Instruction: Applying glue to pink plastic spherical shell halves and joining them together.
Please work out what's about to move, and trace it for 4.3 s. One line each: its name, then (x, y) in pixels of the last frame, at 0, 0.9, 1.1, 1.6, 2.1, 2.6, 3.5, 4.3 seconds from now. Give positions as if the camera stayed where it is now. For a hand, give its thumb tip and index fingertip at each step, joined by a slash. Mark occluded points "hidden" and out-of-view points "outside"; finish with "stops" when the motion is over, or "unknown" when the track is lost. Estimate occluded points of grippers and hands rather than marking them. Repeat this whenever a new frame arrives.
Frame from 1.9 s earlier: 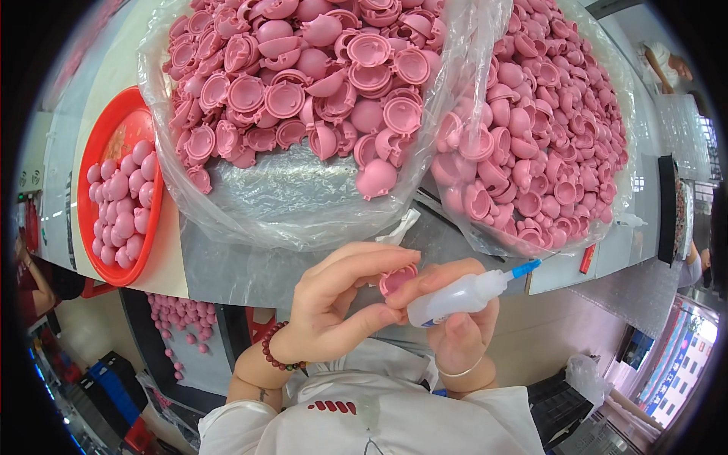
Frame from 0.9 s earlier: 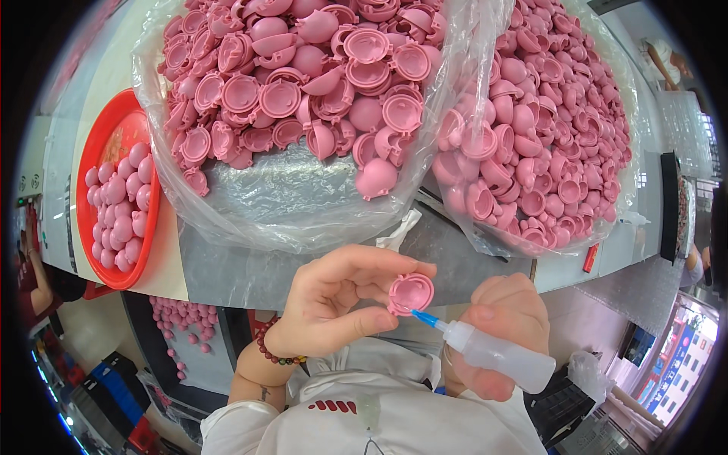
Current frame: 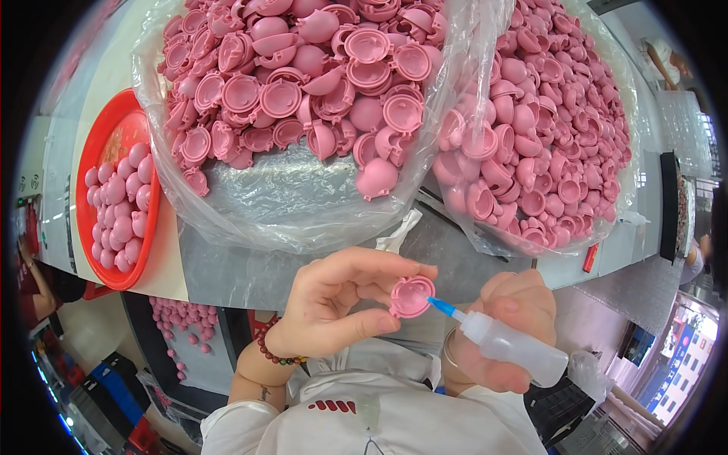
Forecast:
glue bottle with blue nozzle: (512, 347) (512, 346) (509, 356) (587, 302) (622, 239) (615, 232) stops
pink shell half with stepped rim: (413, 297) (403, 293) (403, 291) (390, 281) (378, 283) (386, 277) (384, 286) (396, 281)
pink shell half with small ears: hidden hidden hidden hidden hidden hidden (433, 283) (449, 277)
left hand: (399, 330)/(402, 265) (395, 333)/(391, 264) (396, 331)/(389, 259) (374, 302)/(385, 237) (348, 295)/(385, 236) (378, 310)/(376, 234) (367, 312)/(375, 239) (378, 303)/(384, 237)
right hand: (485, 401)/(486, 309) (509, 401)/(500, 304) (490, 406)/(490, 322) (590, 332)/(613, 278) (618, 235)/(632, 237) (579, 241)/(601, 233) (449, 272)/(435, 255) (447, 289)/(459, 261)

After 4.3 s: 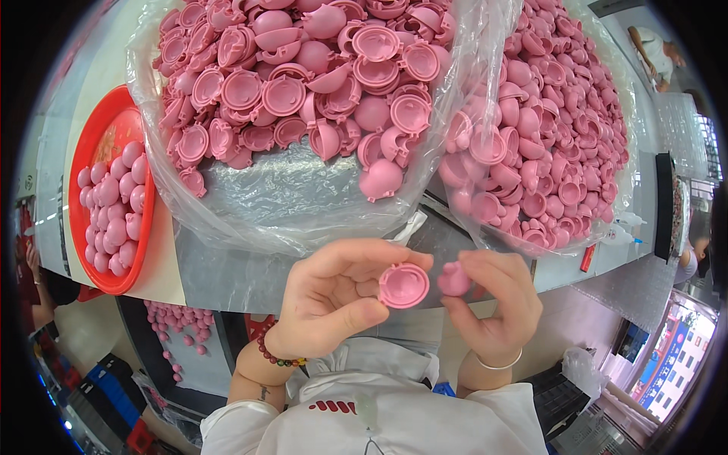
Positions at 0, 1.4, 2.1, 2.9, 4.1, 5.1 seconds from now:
glue bottle with blue nozzle: (615, 237) (615, 237) (615, 237) (615, 237) (632, 263) (511, 294)
pink shell half with stepped rim: (404, 286) (405, 278) (396, 300) (364, 306) (357, 302) (121, 213)
pink shell half with small ears: (453, 279) (398, 292) (394, 313) (366, 304) (361, 310) (120, 210)
left hand: (387, 308)/(391, 241) (405, 334)/(407, 248) (402, 357)/(404, 285) (361, 344)/(370, 268) (350, 355)/(370, 271) (122, 222)/(107, 206)
right hand: (450, 290)/(464, 263) (426, 321)/(430, 320) (463, 315)/(472, 311) (471, 313)/(480, 301) (632, 254)/(628, 245) (517, 313)/(498, 266)

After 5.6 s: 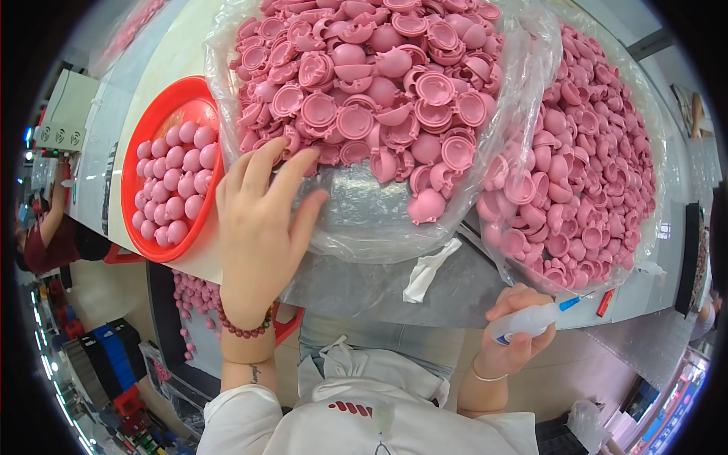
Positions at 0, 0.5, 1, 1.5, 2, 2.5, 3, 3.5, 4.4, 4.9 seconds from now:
glue bottle with blue nozzle: (526, 322) (509, 323) (486, 327) (533, 376) (511, 370) (519, 364) (526, 356) (520, 369) (640, 289) (629, 278)
pink shell half with stepped rim: hidden (446, 322) (435, 309) (436, 311) (439, 315) (438, 317) (437, 317) (432, 306) (425, 310) (418, 293)
left hand: (308, 189)/(307, 161) (432, 332)/(447, 315) (436, 338)/(452, 286) (421, 340)/(438, 279) (423, 344)/(438, 283) (422, 347)/(437, 286) (420, 350)/(435, 288) (422, 347)/(421, 278) (419, 353)/(429, 291) (401, 329)/(416, 266)
right hand: (523, 343)/(517, 301) (516, 336)/(503, 296) (501, 356)/(486, 299) (501, 440)/(519, 349) (468, 430)/(486, 346) (482, 431)/(495, 338) (492, 420)/(507, 330) (495, 425)/(502, 343) (637, 287)/(650, 288) (577, 267)/(598, 253)

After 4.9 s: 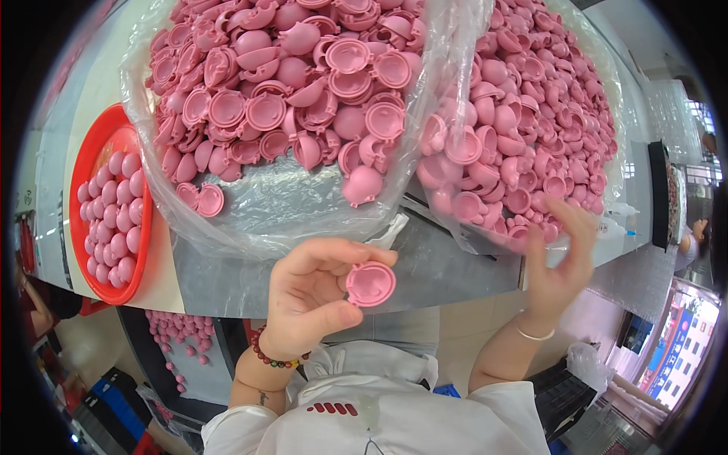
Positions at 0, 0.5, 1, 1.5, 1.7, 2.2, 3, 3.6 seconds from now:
pink shell half with stepped rim: (371, 284) (367, 289) (382, 284) (398, 298) (401, 300) (390, 294) (392, 312) (391, 320)
pink shell half with small ears: hidden (546, 206) (418, 281) (413, 302) (411, 303) (392, 301) (394, 318) (390, 311)
left hand: (361, 327)/(363, 255) (356, 319)/(350, 248) (376, 320)/(361, 242) (401, 336)/(393, 275) (403, 337)/(395, 279) (401, 346)/(404, 268) (407, 352)/(395, 302) (390, 356)/(400, 301)
right hand: (546, 223)/(567, 205) (530, 223)/(548, 202) (424, 292)/(430, 261) (400, 328)/(427, 282) (404, 319)/(426, 285) (408, 313)/(406, 321) (372, 358)/(393, 270) (377, 350)/(398, 274)

